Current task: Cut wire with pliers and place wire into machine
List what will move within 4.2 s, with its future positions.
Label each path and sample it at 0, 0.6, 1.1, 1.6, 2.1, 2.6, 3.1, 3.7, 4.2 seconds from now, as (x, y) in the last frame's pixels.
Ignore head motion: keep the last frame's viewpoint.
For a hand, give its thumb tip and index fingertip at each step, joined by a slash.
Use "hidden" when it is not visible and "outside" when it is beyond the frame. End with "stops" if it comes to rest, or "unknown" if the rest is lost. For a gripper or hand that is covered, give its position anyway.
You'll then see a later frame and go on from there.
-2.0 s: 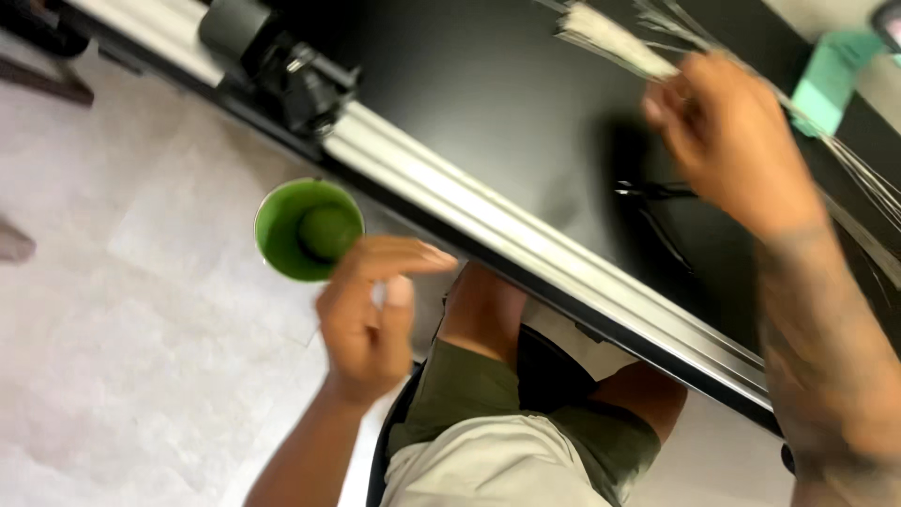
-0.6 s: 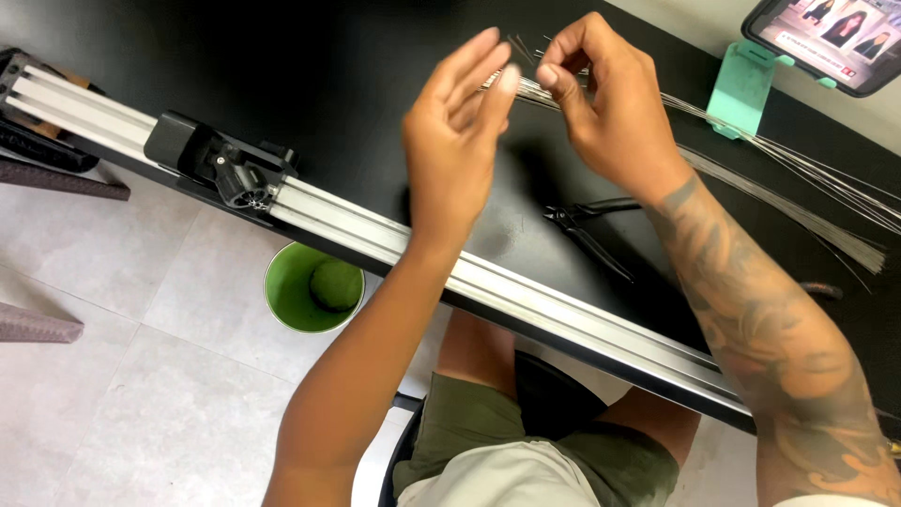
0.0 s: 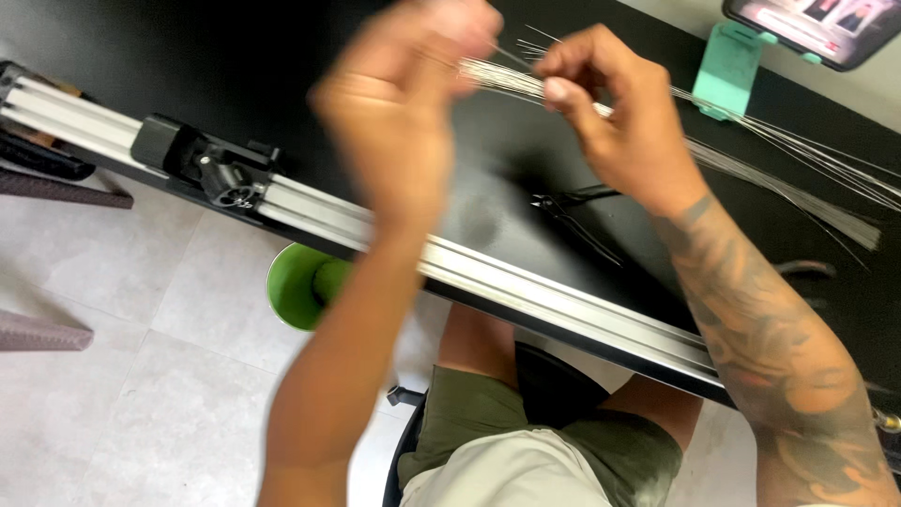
thin silver wire strand: (510, 55) (522, 242) (532, 398) (594, 391) (548, 371) (427, 343) (274, 202) (271, 199) (281, 191)
right hand: (549, 79)/(552, 70) (691, 170)/(692, 150) (569, 439)/(546, 368) (616, 393)/(605, 390) (548, 362)/(539, 352) (431, 361)/(426, 335) (286, 204)/(282, 207) (294, 202)/(286, 212) (295, 192)/(291, 204)

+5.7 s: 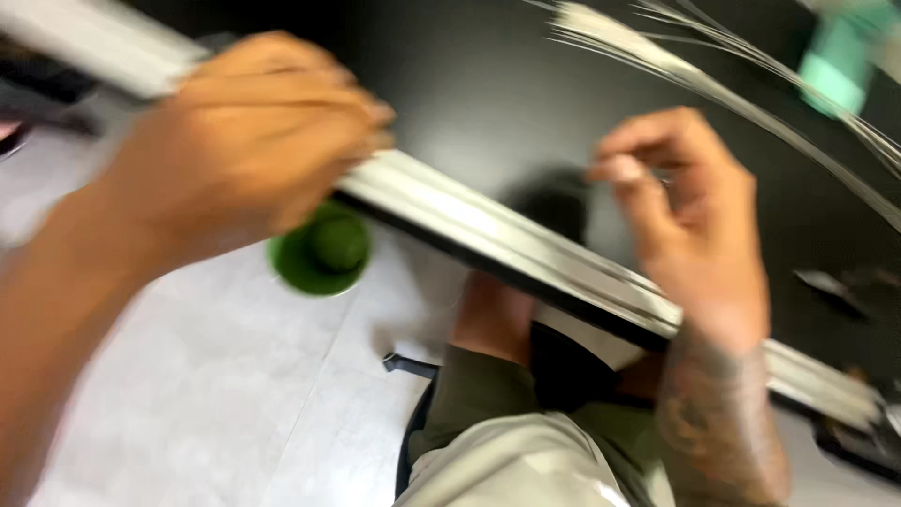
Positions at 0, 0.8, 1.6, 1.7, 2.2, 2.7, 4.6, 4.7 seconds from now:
flat-nose pliers with black and red handles: (847, 290) (730, 185) (445, 151) (442, 151) (461, 140) (482, 87) hidden outside
thin silver wire strand: (493, 158) (407, 153) (417, 170) (418, 170) (414, 165) (411, 159) (861, 313) outside
left hand: (369, 143)/(357, 165) (367, 156)/(371, 136) (375, 137)/(364, 150) (375, 138)/(364, 150) (353, 150)/(350, 167) (318, 123)/(348, 164) (822, 294)/(809, 317) (860, 328)/(857, 353)
right hand: (610, 155)/(604, 148) (731, 209)/(697, 164) (465, 164)/(442, 136) (462, 163)/(446, 144) (446, 156)/(488, 135) (427, 152)/(461, 132) unknown

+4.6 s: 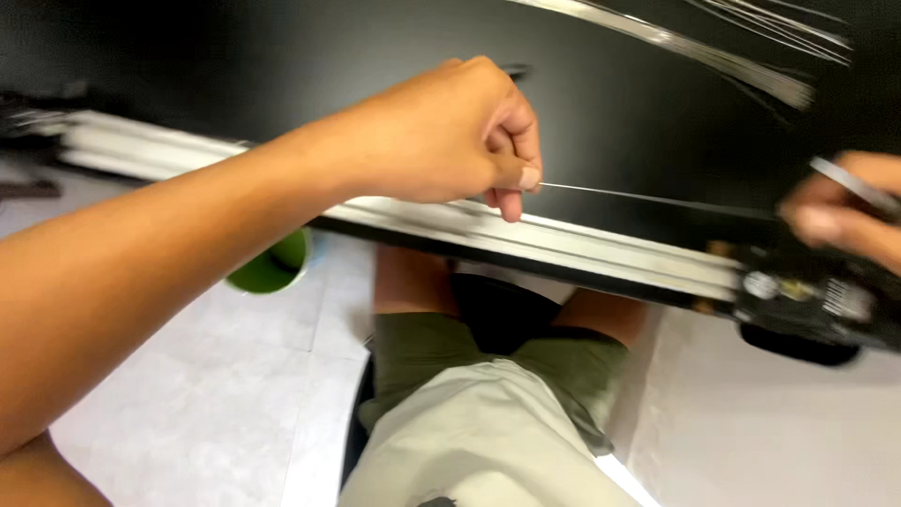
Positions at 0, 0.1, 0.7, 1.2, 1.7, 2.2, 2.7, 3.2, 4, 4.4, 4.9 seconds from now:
flat-nose pliers with black and red handles: hidden (839, 188) (809, 229) (809, 229) (809, 229) (809, 229) (809, 229) (809, 229) outside (759, 334) (769, 330)
thin silver wire strand: (563, 187) (651, 218) (758, 283) (774, 291) (833, 297) (849, 286) (817, 286) (807, 286) (795, 284) stops
left hand: (524, 177)/(517, 204) (603, 205)/(605, 231) (747, 282)/(745, 293) (775, 294)/(767, 303) (876, 303)/(831, 304) (891, 293)/(851, 293) (823, 274)/(798, 278) (809, 275)/(785, 280) (793, 274)/(778, 284) (797, 295)/(778, 283) (804, 308)/(775, 284)

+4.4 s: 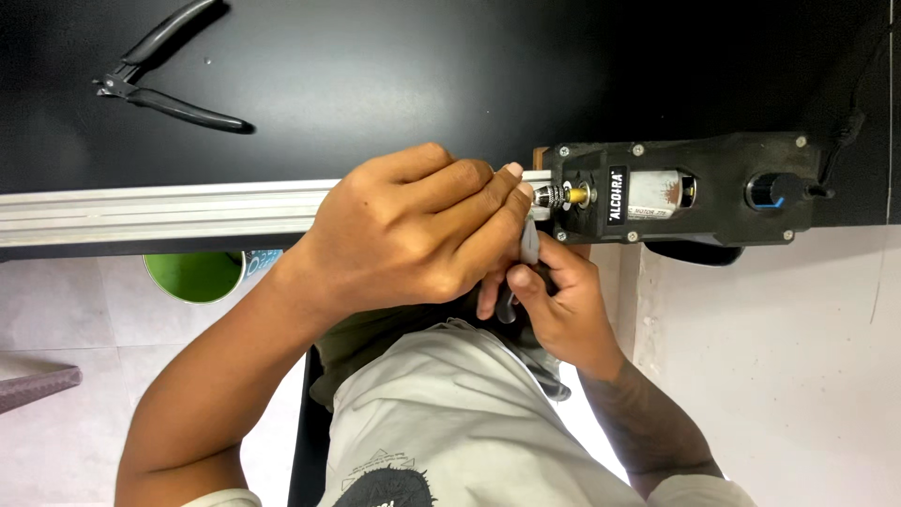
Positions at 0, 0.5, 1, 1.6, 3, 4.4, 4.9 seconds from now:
flat-nose pliers with black and red handles: (524, 262) (519, 259) (510, 255) (501, 251) (415, 37) (425, 15) (425, 15)
thin silver wire strand: (529, 196) (532, 198) (527, 200) (524, 213) hidden hidden hidden
left hand: (523, 208)/(517, 194) (521, 226)/(518, 195) (519, 204)/(512, 204) (557, 247)/(535, 229) (538, 423)/(525, 420) unknown
right hand: (515, 273)/(498, 278) (509, 266)/(482, 279) (497, 264)/(469, 260) (519, 260)/(477, 281) (465, 26)/(447, 8) (651, 304)/(645, 294) outside

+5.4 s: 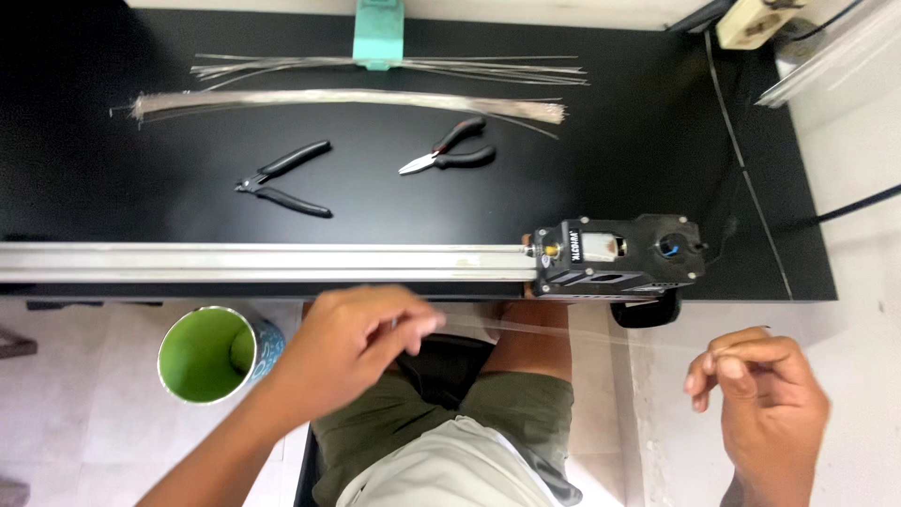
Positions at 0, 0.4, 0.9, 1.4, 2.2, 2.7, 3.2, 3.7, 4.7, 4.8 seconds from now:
fine light-colored wire strand: (563, 332) (582, 355) (551, 337) (502, 277) (505, 259) (509, 260) (494, 261) stops
left hand: (429, 329)/(442, 336) (540, 360)/(558, 319) (539, 346)/(546, 325) (507, 286)/(512, 287) (499, 264)/(504, 264) (502, 267)/(504, 267) (509, 264)/(511, 261) stops
right hand: (729, 364)/(723, 372) (597, 365)/(602, 366) (553, 337)/(568, 361) (546, 279)/(564, 263) (522, 256)/(518, 244) (521, 253)/(531, 255) (525, 253)/(532, 239) (528, 256)/(530, 255) stops

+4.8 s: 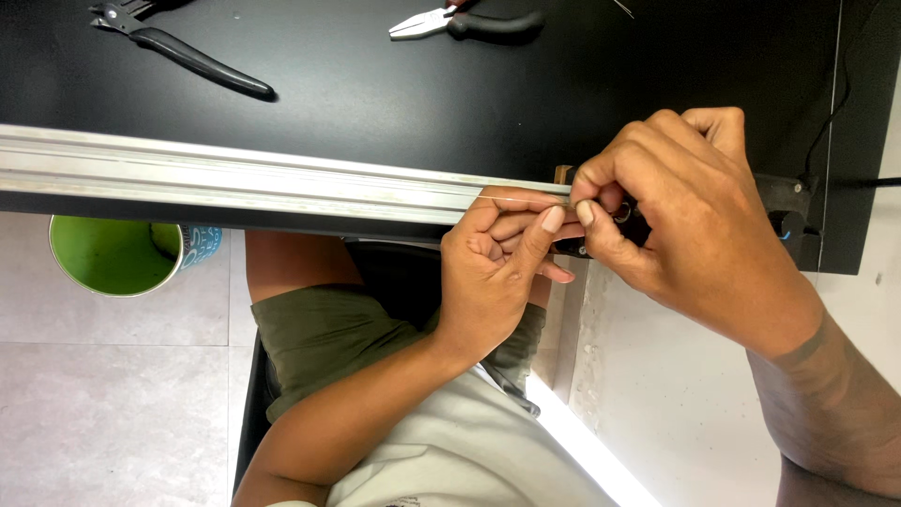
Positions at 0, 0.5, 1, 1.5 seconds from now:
fine light-colored wire strand: (535, 201) (536, 202) (543, 204) (576, 207)
left hand: (556, 216)/(553, 206) (556, 221)/(555, 215) (572, 222)/(575, 191) (576, 219)/(576, 230)
right hand: (581, 194)/(590, 206) (563, 192)/(573, 203) (610, 216)/(611, 200) (724, 320)/(730, 289)

